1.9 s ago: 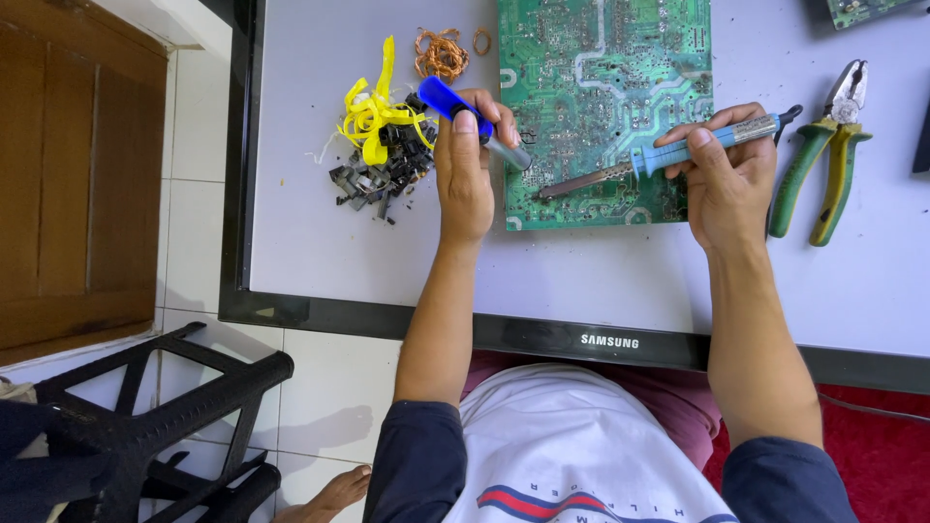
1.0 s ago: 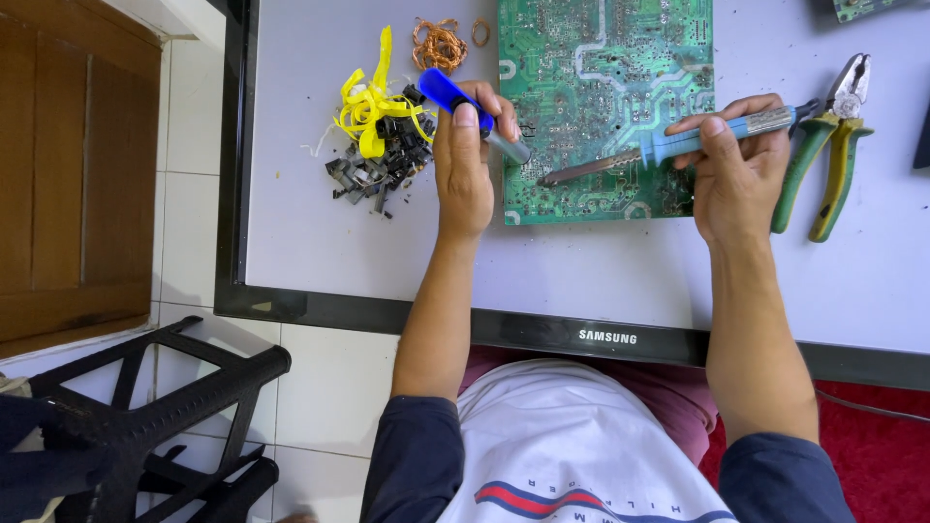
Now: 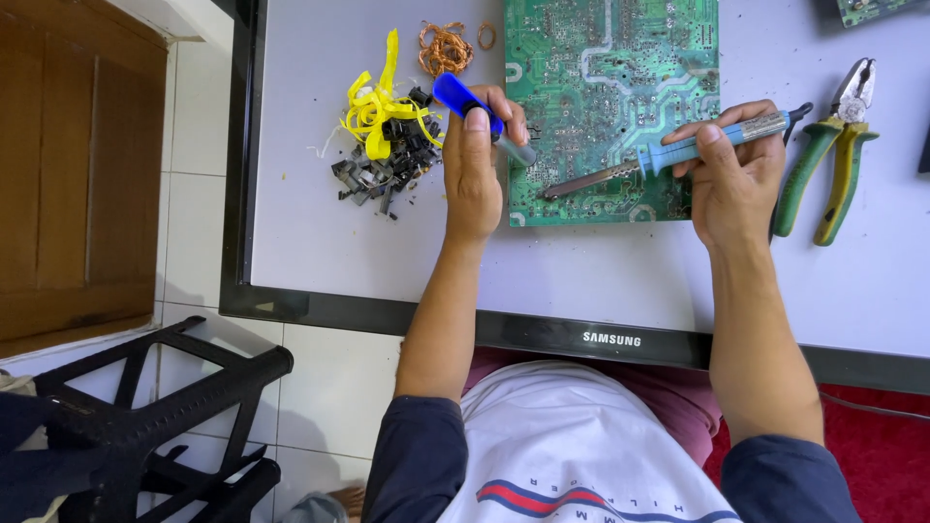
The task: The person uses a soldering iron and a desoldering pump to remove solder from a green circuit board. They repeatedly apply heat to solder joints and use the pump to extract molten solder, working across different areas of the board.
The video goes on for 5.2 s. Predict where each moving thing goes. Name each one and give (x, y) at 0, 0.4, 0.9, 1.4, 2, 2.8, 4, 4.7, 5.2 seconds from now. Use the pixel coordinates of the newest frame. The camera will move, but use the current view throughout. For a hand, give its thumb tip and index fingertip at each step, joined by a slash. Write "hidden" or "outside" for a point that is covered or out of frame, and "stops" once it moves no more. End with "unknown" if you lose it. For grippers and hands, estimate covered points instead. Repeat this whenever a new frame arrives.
blue and silver desoldering pump: (484, 119) (483, 118) (484, 117) (485, 119) (486, 117) (482, 122) (509, 134) (507, 132) (490, 135)
left hand: (478, 116)/(509, 117) (476, 114)/(508, 116) (478, 114)/(506, 115) (479, 116)/(510, 116) (480, 113)/(511, 115) (477, 118)/(506, 118) (543, 147)/(539, 129) (540, 142)/(536, 126) (469, 155)/(514, 145)
right hand: (704, 124)/(724, 122) (706, 123)/(729, 120) (715, 121)/(738, 118) (698, 127)/(719, 124) (704, 124)/(725, 122) (705, 124)/(727, 122) (716, 117)/(739, 119) (722, 117)/(742, 120) (705, 121)/(726, 121)

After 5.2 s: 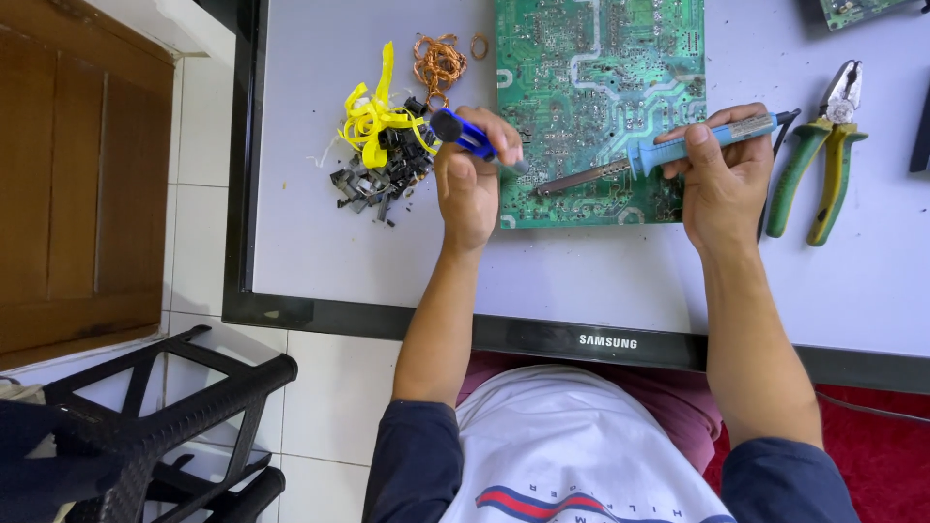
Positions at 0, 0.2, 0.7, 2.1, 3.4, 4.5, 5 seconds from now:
blue and silver desoldering pump: (478, 142) (474, 158) (500, 134) (485, 134) (482, 132) (484, 133) (479, 143)
left hand: (458, 162)/(503, 151) (433, 175)/(500, 182) (507, 131)/(535, 139) (483, 128)/(517, 133) (481, 126)/(514, 132) (481, 127)/(514, 133) (475, 134)/(505, 141)

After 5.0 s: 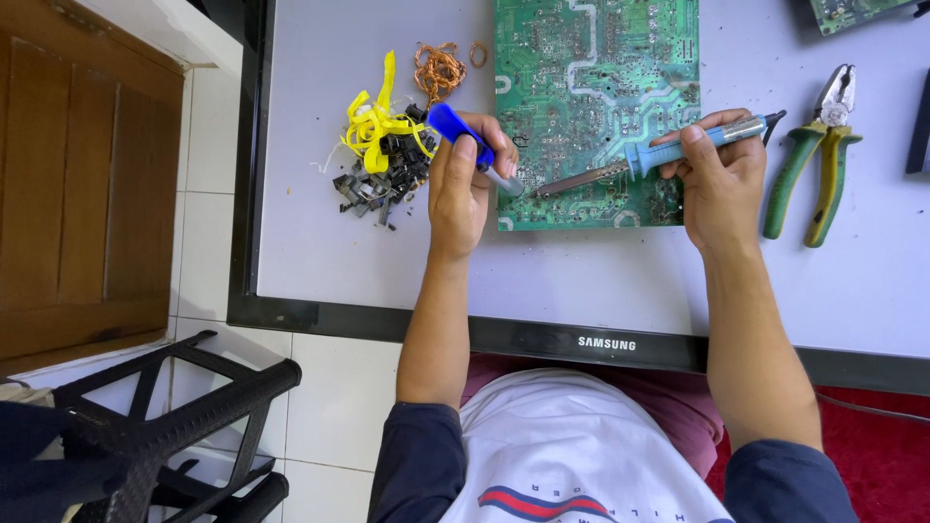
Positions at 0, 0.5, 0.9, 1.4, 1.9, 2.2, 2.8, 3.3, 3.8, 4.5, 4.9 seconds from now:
light blue soldering iron: (657, 155) (683, 153) (679, 152) (645, 160) (641, 160) (641, 160) (640, 160) (642, 155) stops
blue and silver desoldering pump: (475, 148) (494, 150) (485, 140) (468, 164) (507, 138) (469, 144) (455, 132) (453, 139) (453, 144) (452, 153) (451, 151)
left hand: (471, 140)/(500, 147) (494, 142)/(522, 153) (516, 146)/(521, 140) (434, 181)/(494, 187) (514, 140)/(540, 149) (466, 136)/(495, 147) (452, 122)/(477, 134) (453, 132)/(478, 142) (451, 136)/(477, 146) (451, 147)/(476, 155) (447, 145)/(473, 152)
right hand: (688, 126)/(699, 131) (726, 118)/(741, 124) (722, 119)/(734, 124) (679, 134)/(694, 134) (666, 144)/(683, 137) (671, 137)/(685, 134) (664, 137)/(682, 134) (667, 132)/(686, 130) (668, 135)/(684, 132) (669, 133)/(684, 136) (677, 130)/(691, 130)

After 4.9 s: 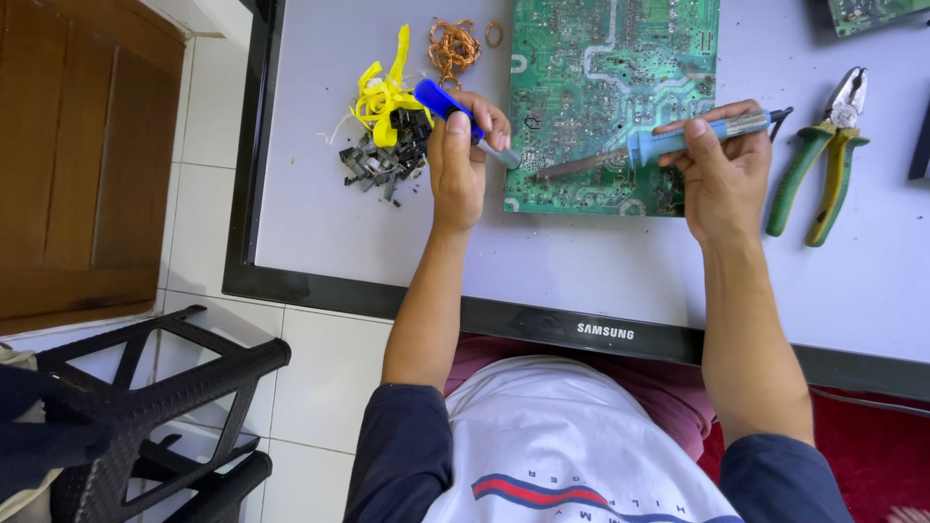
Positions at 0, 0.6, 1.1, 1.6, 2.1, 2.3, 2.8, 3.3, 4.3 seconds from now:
light blue soldering iron: (658, 144) (685, 142) (673, 148) (656, 152) (653, 165) (649, 160) stops
blue and silver desoldering pump: (466, 123) (471, 135) (505, 124) (480, 119) (510, 111) (496, 110) (469, 122) stops
left hand: (463, 116)/(488, 127) (467, 127)/(491, 139) (532, 133)/(536, 131) (447, 134)/(503, 142) (522, 113)/(545, 124) (505, 111)/(529, 125) (467, 113)/(487, 126) (462, 115)/(484, 125) (470, 122)/(493, 130)
right hand: (691, 120)/(704, 122) (729, 111)/(739, 118) (715, 117)/(726, 121) (693, 123)/(705, 126) (680, 151)/(696, 144) (678, 143)/(690, 140) (683, 127)/(695, 132) stops

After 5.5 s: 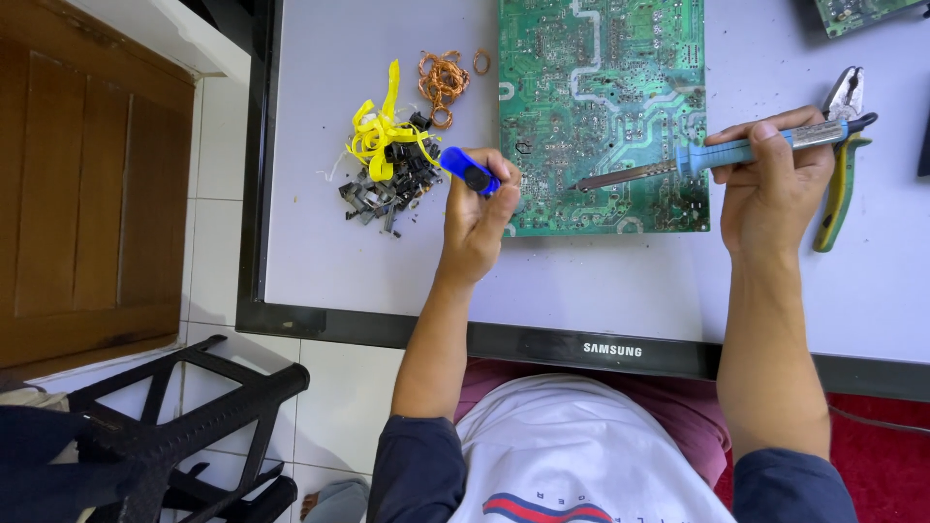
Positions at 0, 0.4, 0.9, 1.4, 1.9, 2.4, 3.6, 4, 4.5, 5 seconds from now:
light blue soldering iron: (708, 157) (676, 156) (675, 154) (673, 157) (672, 154) (688, 157) (679, 156) (678, 157) (680, 155) (704, 155)
blue and silver desoldering pump: (478, 177) (471, 173) (482, 159) (492, 146) (472, 146) (493, 148) (485, 154) (492, 148) (477, 150) (502, 148)
left hand: (513, 190)/(505, 177) (499, 177)/(498, 171) (459, 178)/(509, 182) (495, 141)/(522, 156) (453, 140)/(486, 141) (487, 143)/(512, 141) (479, 146)/(504, 175) (495, 151)/(524, 153) (463, 141)/(491, 146) (515, 156)/(531, 145)
right hand: (760, 122)/(763, 133) (721, 130)/(726, 137) (720, 126)/(725, 136) (715, 129)/(724, 138) (709, 126)/(716, 135) (732, 126)/(737, 134) (735, 124)/(731, 136) (733, 127)/(731, 136) (724, 122)/(730, 137) (757, 119)/(758, 133)

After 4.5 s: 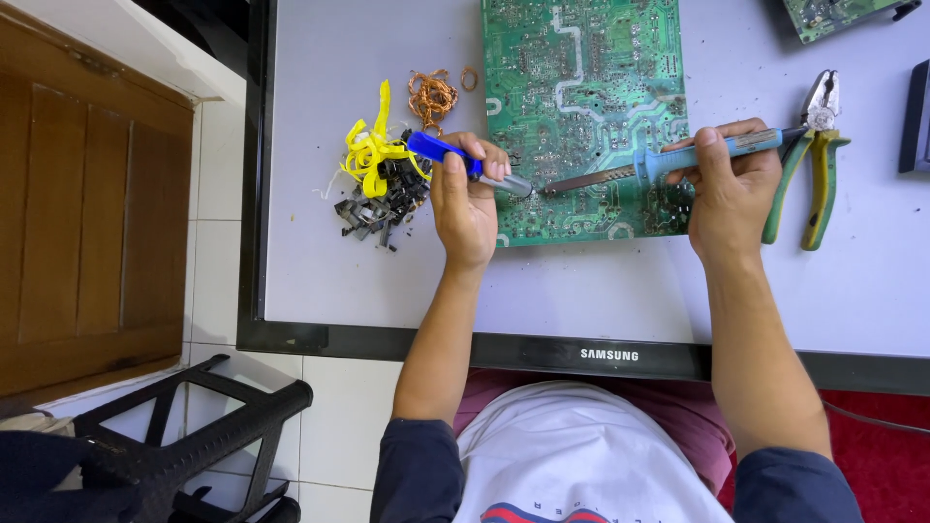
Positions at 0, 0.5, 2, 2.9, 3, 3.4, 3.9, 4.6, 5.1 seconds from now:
light blue soldering iron: (667, 161) (690, 160) (721, 151) (730, 148) (729, 149) (727, 150) (718, 155) (720, 157) (715, 179)
blue and silver desoldering pump: (466, 164) (490, 161) (493, 162) (466, 168) (467, 169) (468, 170) (467, 171) (488, 132) (521, 149)
left hand: (452, 157)/(481, 160) (503, 170)/(519, 158) (504, 167)/(522, 176) (459, 166)/(486, 171) (459, 167)/(486, 170) (460, 168)/(487, 172) (460, 169)/(487, 172) (473, 122)/(502, 131) (508, 140)/(532, 147)
right hand: (707, 127)/(714, 141) (738, 123)/(741, 136) (776, 114)/(780, 122) (788, 105)/(784, 119) (790, 106)/(785, 121) (783, 105)/(791, 115) (772, 111)/(777, 120) (766, 121)/(774, 119) (743, 162)/(768, 141)

